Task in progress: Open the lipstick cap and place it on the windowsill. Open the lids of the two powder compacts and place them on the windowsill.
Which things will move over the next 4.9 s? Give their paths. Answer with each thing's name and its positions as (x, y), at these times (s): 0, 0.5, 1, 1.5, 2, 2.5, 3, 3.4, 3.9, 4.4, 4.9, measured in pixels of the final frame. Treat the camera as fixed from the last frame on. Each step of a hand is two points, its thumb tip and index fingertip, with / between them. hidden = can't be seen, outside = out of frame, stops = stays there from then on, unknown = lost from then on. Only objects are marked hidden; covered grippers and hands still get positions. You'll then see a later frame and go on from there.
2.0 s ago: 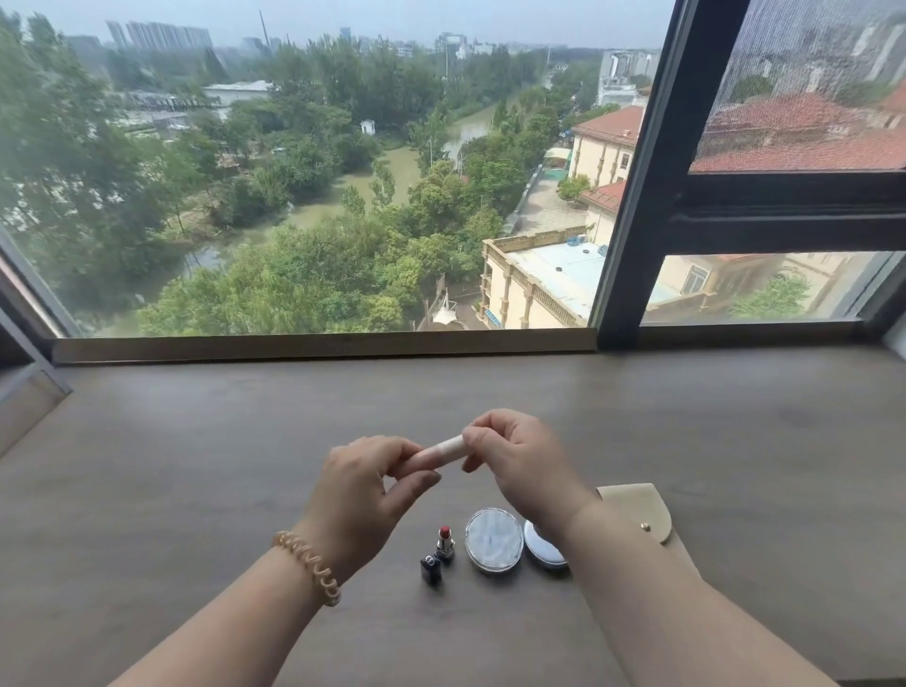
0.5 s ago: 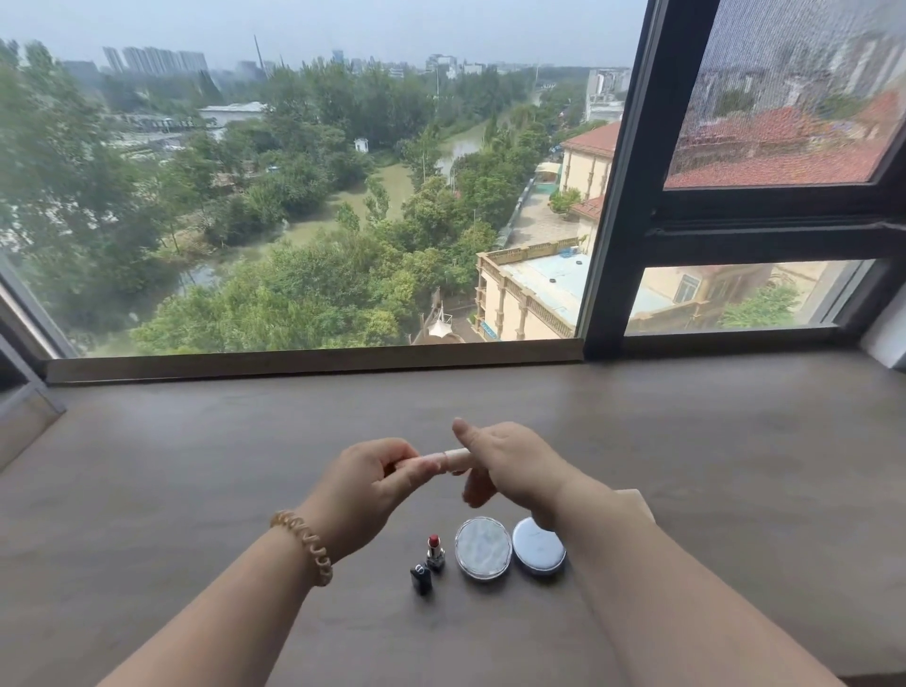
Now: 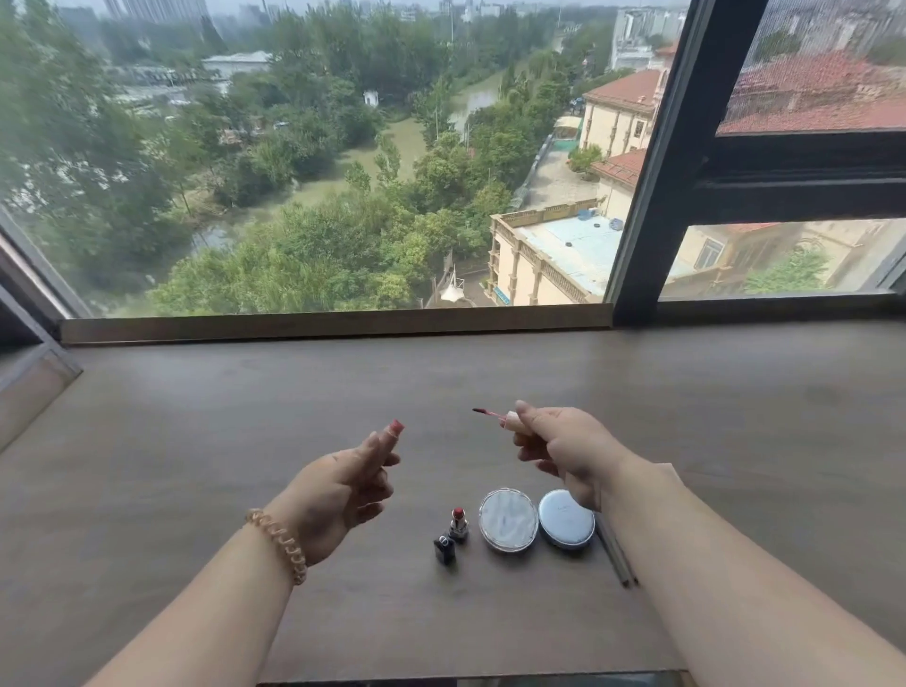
pink lip gloss tube: (388, 435) (406, 506) (415, 523) stops
lip gloss cap with applicator: (512, 421) (462, 470) (453, 503) stops
round compact with clear lid: (508, 520) (508, 520) (508, 520) (508, 520) (501, 520) (543, 446) (615, 431) (630, 441) (604, 443) (596, 433) (580, 491)
left hand: (399, 432)/(404, 463) (417, 519)/(419, 511) (421, 523)/(421, 518) (413, 529)/(416, 503) (393, 521)/(382, 480) (553, 484)/(506, 415) (618, 428)/(636, 418) (605, 409)/(673, 443) (651, 456)/(590, 404) (641, 443)/(586, 394) (590, 517)/(587, 481)
right hand: (511, 410)/(501, 429) (463, 477)/(456, 470) (452, 505)/(443, 502) (470, 499)/(449, 468) (500, 549)/(487, 480) (550, 451)/(533, 424) (650, 427)/(598, 386) (661, 438)/(597, 389) (614, 457)/(585, 412) (629, 434)/(596, 397) (594, 439)/(569, 438)

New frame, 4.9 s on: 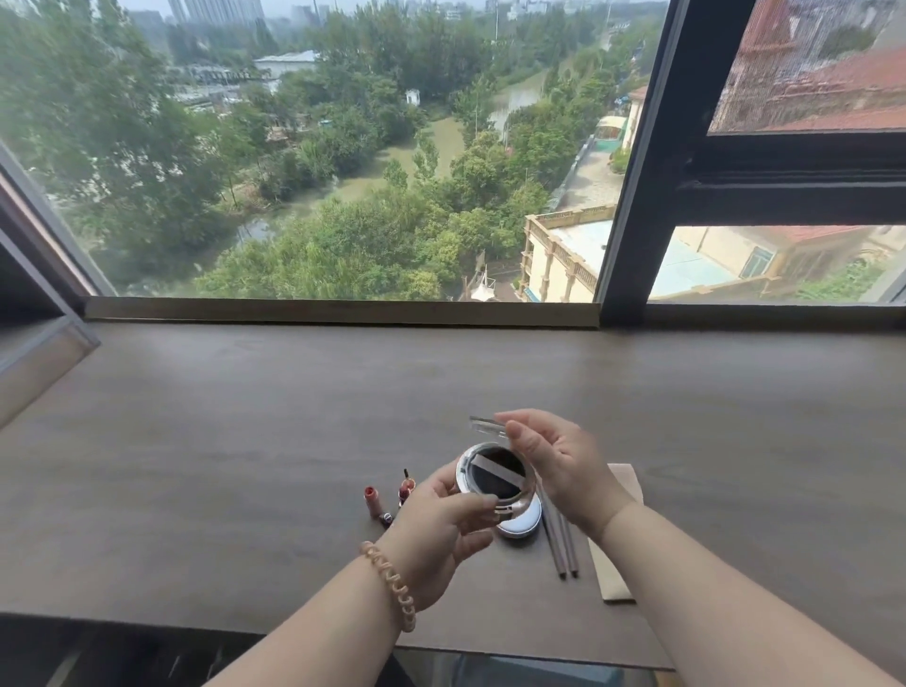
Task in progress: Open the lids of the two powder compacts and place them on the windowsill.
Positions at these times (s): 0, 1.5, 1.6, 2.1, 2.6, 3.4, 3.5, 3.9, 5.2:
round compact with clear lid: (495, 477) (456, 529) stops
round silver cushion compact: (520, 518) (505, 503) (504, 504) (514, 495) (628, 545) (575, 578) (574, 581) (553, 578) (520, 535)
left hand: (500, 501)/(506, 468) (456, 538)/(431, 525) (458, 539)/(432, 525) (532, 519)/(505, 495) (625, 538)/(609, 505) (578, 565)/(567, 531) (576, 563)/(569, 534) (547, 575)/(562, 538) (510, 562)/(499, 554)
right hand: (506, 427)/(492, 426) (500, 536)/(510, 477) (503, 536)/(508, 476) (521, 516)/(524, 487) (619, 527)/(591, 535) (580, 568)/(540, 532) (574, 549)/(539, 513) (569, 488)/(557, 496) (528, 461)/(529, 478)

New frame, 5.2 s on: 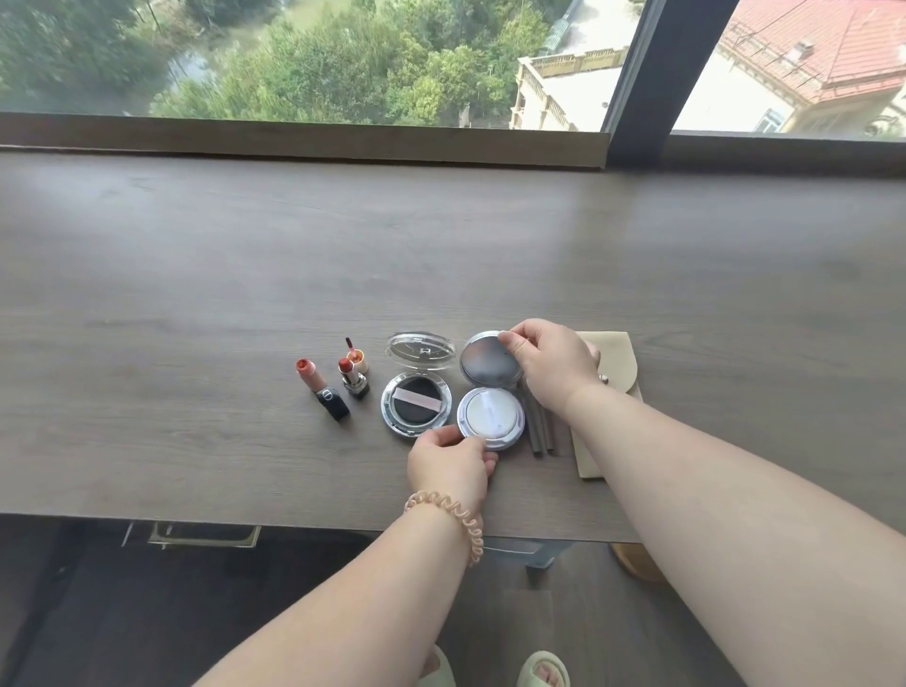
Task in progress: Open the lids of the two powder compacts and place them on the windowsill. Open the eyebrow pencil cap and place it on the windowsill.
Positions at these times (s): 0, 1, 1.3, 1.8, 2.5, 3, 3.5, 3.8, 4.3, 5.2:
round silver cushion compact: (490, 415) (548, 439) stops
brown eyebrow pencil: (545, 426) (568, 388) (605, 398) (657, 377) outside (620, 407) (608, 394) (617, 421) stops
brown eyebrow pencil: (531, 424) (531, 424) (606, 404) (675, 509) (675, 509) (675, 509) (675, 509) (675, 509) (648, 489) outside
small brown pencil cap: hidden hidden hidden (562, 378) (449, 419) (515, 404) (561, 394) (563, 407) stops
beige snap-flap makeup pouch: (610, 397) (610, 397) (649, 388) (656, 397) stops
left hand: (478, 438)/(466, 429) (467, 452)/(468, 451) (495, 457)/(496, 455) (590, 378)/(587, 367) (467, 418)/(446, 480) (574, 399)/(569, 425) (565, 388)/(560, 395) (524, 405)/(534, 404) (517, 432)/(518, 414) (717, 426)/(697, 471)
right hand: (507, 324)/(506, 345) (557, 419)/(568, 421) (609, 422)/(618, 429) (686, 339)/(696, 348) (900, 315)/(858, 342) (590, 446)/(591, 375) (575, 444)/(583, 378) (560, 466)/(587, 462) (595, 470)/(612, 481) (761, 327)/(743, 379)

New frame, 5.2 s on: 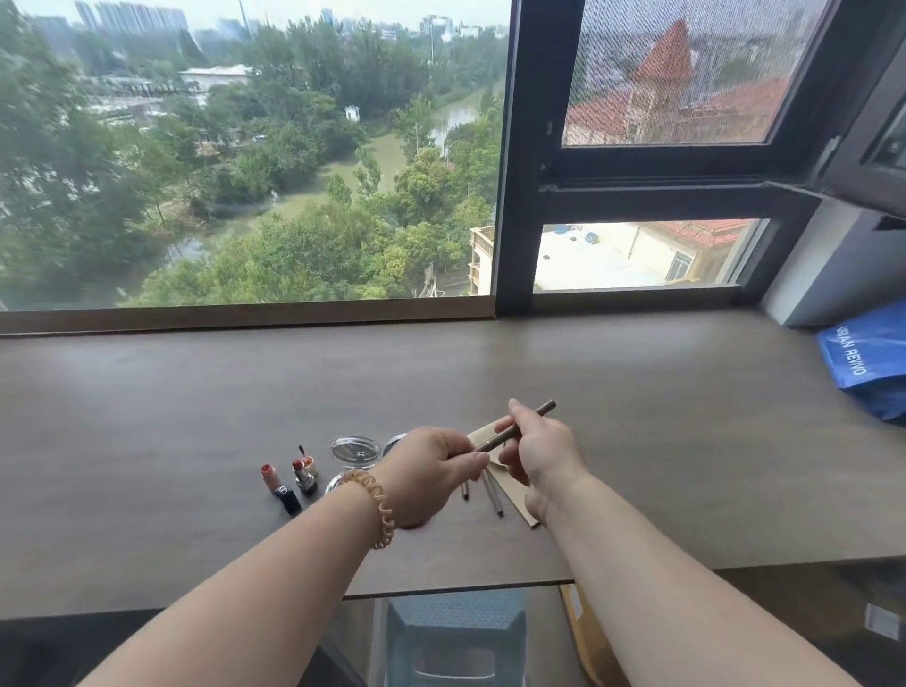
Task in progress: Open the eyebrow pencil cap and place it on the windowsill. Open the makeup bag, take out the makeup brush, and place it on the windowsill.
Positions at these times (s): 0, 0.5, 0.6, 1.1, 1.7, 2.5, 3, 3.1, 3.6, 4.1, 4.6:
brown eyebrow pencil: (515, 429) (496, 419) (557, 413) (500, 468) (487, 481) stops
small brown pencil cap: (481, 449) (472, 437) (454, 444) (428, 468) hidden hidden hidden hidden hidden hidden hidden
beige snap-flap makeup pouch: (510, 475) (510, 475) (510, 475) (510, 475) (511, 459) (522, 446) (512, 444) (510, 430) (481, 446) (447, 450) (464, 493)
bunch of small makeup brushes: hidden hidden hidden hidden hidden hidden hidden hidden (507, 366) (489, 384) (484, 435)
left hand: (487, 453)/(476, 478) (477, 438)/(456, 475) (452, 442)/(429, 479) (425, 479)/(427, 495) (455, 483)/(438, 473) (493, 463)/(469, 438) (506, 460)/(512, 430) (504, 444)/(517, 411) (476, 458)/(497, 420) (440, 461)/(470, 430) (474, 468)/(496, 441)
right hand: (512, 401)/(500, 428) (492, 399)/(484, 416) (553, 401)/(545, 409) (475, 482)/(479, 458) (487, 483)/(503, 453) (545, 451)/(540, 473) (515, 440)/(522, 384) (517, 412)/(514, 380) (583, 272)/(573, 312) (517, 358)/(495, 372) (449, 404)/(476, 414)

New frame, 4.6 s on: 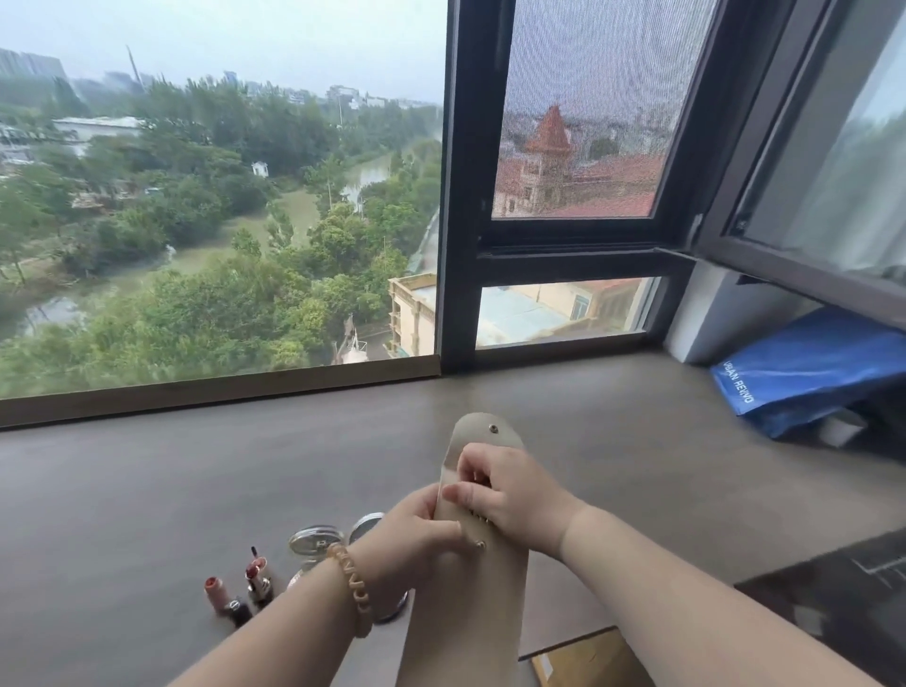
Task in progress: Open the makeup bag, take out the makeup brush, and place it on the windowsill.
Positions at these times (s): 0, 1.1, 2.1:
beige snap-flap makeup pouch: (471, 581) (625, 515) (535, 552)
bunch of small makeup brushes: (478, 513) (602, 450) (518, 503)
left hand: (477, 551)/(489, 516) (623, 480)/(604, 448) (517, 564)/(498, 532)
right hand: (440, 485)/(467, 491) (569, 425)/(593, 425) (535, 527)/(532, 518)

